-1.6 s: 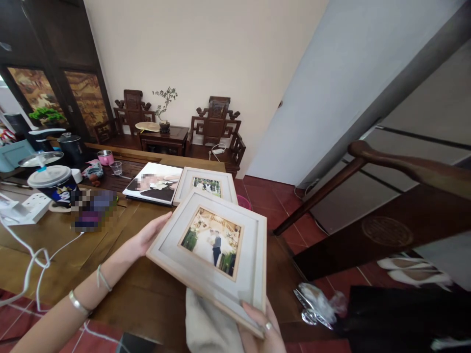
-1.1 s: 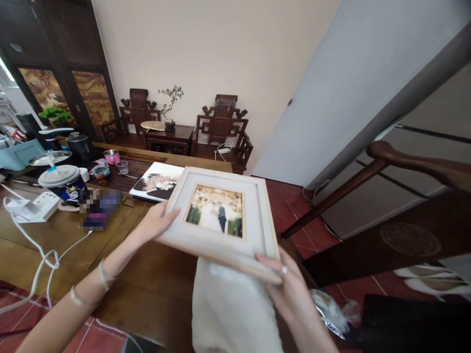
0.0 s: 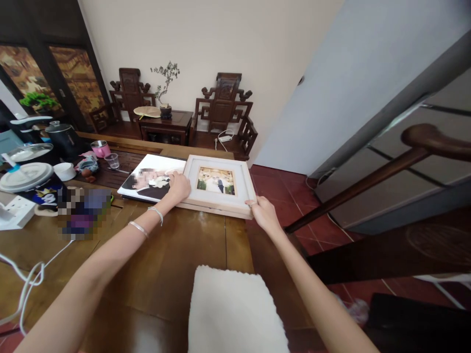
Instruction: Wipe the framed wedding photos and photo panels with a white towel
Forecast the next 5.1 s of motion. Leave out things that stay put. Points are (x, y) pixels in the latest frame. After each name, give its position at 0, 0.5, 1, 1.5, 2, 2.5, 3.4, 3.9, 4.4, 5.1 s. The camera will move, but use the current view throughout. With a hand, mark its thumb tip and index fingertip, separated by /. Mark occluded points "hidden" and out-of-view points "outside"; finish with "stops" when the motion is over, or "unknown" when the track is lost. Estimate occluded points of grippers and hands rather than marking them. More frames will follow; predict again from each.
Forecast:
fluffy white towel: (235, 314) (235, 314) (240, 325) (242, 307) (334, 314) (353, 313) (329, 280) (237, 272) (228, 232) (223, 233)
white wedding portrait panel: (151, 178) (151, 178) (156, 181) (135, 185) (124, 272) (181, 300) (191, 282) (185, 291) (178, 291) (171, 299)
left hand: (188, 180)/(183, 180) (169, 180)/(163, 178) (139, 178)/(130, 184) (108, 176)/(106, 189) (86, 228)/(87, 238) (162, 244)/(157, 249) (167, 278)/(161, 249) (155, 288)/(157, 262) (153, 290)/(157, 260) (145, 291)/(154, 260)
right hand: (249, 202)/(245, 204) (248, 227)/(247, 206) outside outside outside outside (309, 338)/(329, 323) outside/(210, 322) (233, 279)/(201, 254) (227, 297)/(193, 268)

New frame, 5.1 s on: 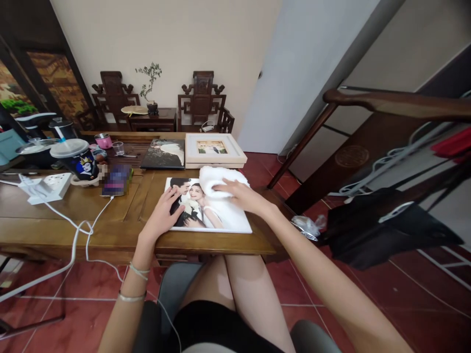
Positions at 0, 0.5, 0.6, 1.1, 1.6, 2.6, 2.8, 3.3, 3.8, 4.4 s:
fluffy white towel: (224, 186) (237, 223) (235, 220) (225, 185) (226, 207) (225, 200) (220, 180) (235, 229) (219, 178) (208, 210)
left hand: (185, 206)/(184, 191) (185, 205)/(183, 191) (185, 206)/(183, 191) (178, 200)/(180, 188) (177, 202)/(181, 189) (176, 202)/(181, 189) stops
right hand: (239, 197)/(212, 191) (265, 250)/(226, 243) (264, 244)/(224, 236) (241, 200)/(215, 193) (251, 230)/(216, 222) (250, 219)/(219, 213) (233, 190)/(211, 186) (265, 258)/(224, 249) (227, 191)/(205, 186) (231, 233)/(198, 226)

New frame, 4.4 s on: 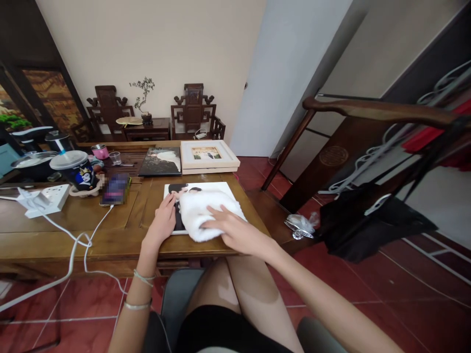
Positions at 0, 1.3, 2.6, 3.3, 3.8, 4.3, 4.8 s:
fluffy white towel: (208, 213) (203, 195) (207, 182) (225, 200) (226, 197) stops
right hand: (231, 233)/(199, 229) (211, 211)/(191, 207) (217, 191)/(199, 190) (249, 213)/(221, 214) (249, 212)/(223, 210) (250, 214)/(222, 213) (247, 212)/(220, 210)

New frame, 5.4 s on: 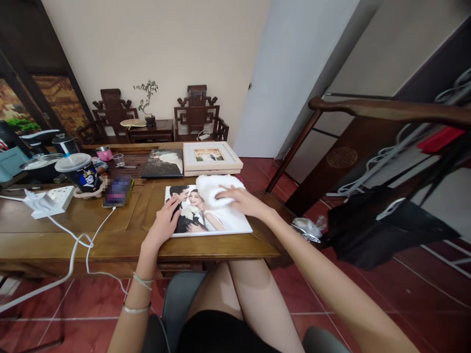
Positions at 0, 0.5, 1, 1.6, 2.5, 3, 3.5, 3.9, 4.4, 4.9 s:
fluffy white towel: (220, 191) (232, 212) (214, 192) (223, 230) (217, 223) (220, 195) (214, 228) (211, 190) (193, 187) (230, 205)
right hand: (238, 204)/(214, 201) (259, 236)/(225, 230) (229, 206)/(204, 204) (250, 255)/(214, 252) (243, 246)/(209, 243) (224, 215)/(205, 207) (244, 250)/(210, 249) (218, 203)/(197, 198) (200, 198)/(181, 195) (251, 227)/(221, 221)

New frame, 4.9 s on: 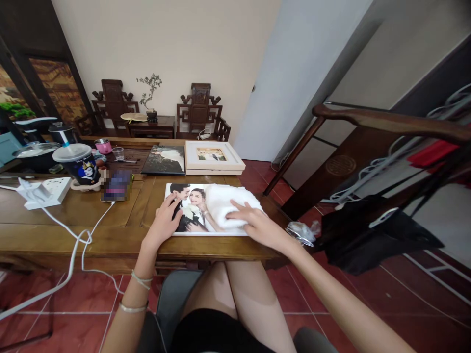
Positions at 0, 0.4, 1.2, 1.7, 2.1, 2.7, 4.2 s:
fluffy white towel: (233, 206) (225, 199) (240, 231) (223, 185) (241, 233) (218, 184) (229, 221)
right hand: (253, 229)/(223, 221) (247, 214)/(221, 212) (273, 260)/(237, 255) (234, 195)/(214, 192) (271, 264)/(233, 255) (225, 199)/(204, 192) (254, 250)/(220, 240)

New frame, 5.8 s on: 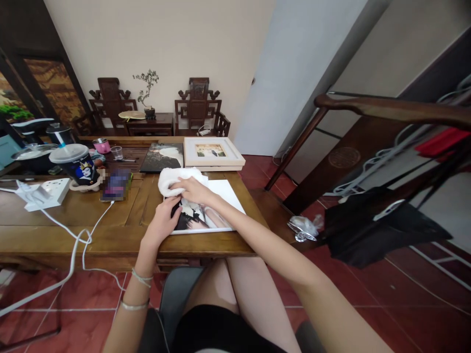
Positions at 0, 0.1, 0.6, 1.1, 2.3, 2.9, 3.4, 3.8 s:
fluffy white towel: (180, 182) (190, 182) (228, 207) (223, 180) (227, 191) (225, 199) (224, 192) (229, 217)
right hand: (186, 193)/(167, 193) (197, 192)/(180, 193) (255, 229)/(227, 225) (227, 190)/(213, 186) (232, 206)/(219, 203) (233, 214)/(223, 214) (229, 211)/(215, 207) (245, 241)/(226, 240)

